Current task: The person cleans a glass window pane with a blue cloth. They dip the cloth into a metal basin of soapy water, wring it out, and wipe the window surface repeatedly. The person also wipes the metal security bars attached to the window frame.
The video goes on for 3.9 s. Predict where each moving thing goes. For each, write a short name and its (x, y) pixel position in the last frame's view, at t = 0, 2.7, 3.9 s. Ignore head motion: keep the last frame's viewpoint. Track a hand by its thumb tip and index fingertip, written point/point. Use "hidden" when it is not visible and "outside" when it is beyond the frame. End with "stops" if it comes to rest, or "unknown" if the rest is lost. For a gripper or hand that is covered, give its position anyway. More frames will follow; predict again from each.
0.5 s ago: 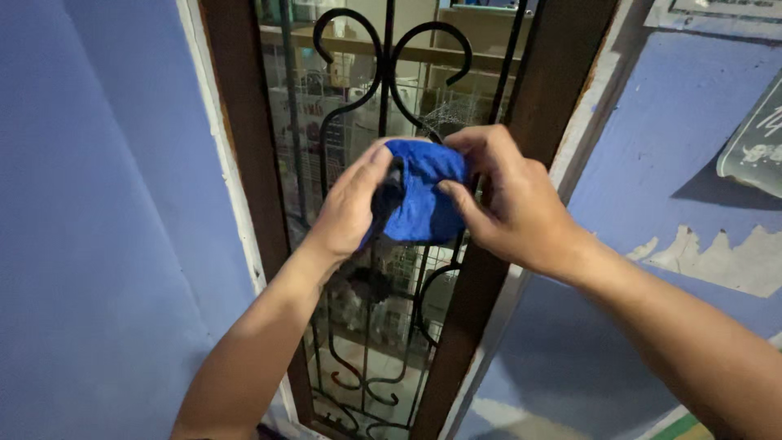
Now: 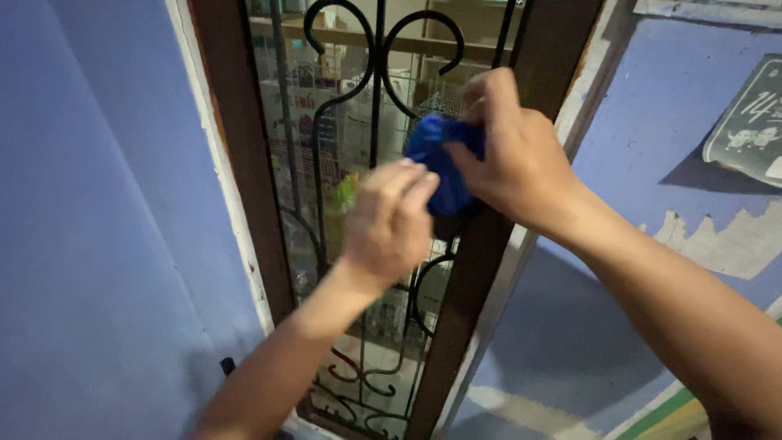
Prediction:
blue cloth: (442, 165) (301, 52) (458, 86)
left hand: (414, 193)/(419, 172) (338, 79)/(297, 35) (485, 165)/(467, 74)
right hand: (453, 144)/(475, 92) (493, 186)/(508, 113) (521, 209)/(535, 139)

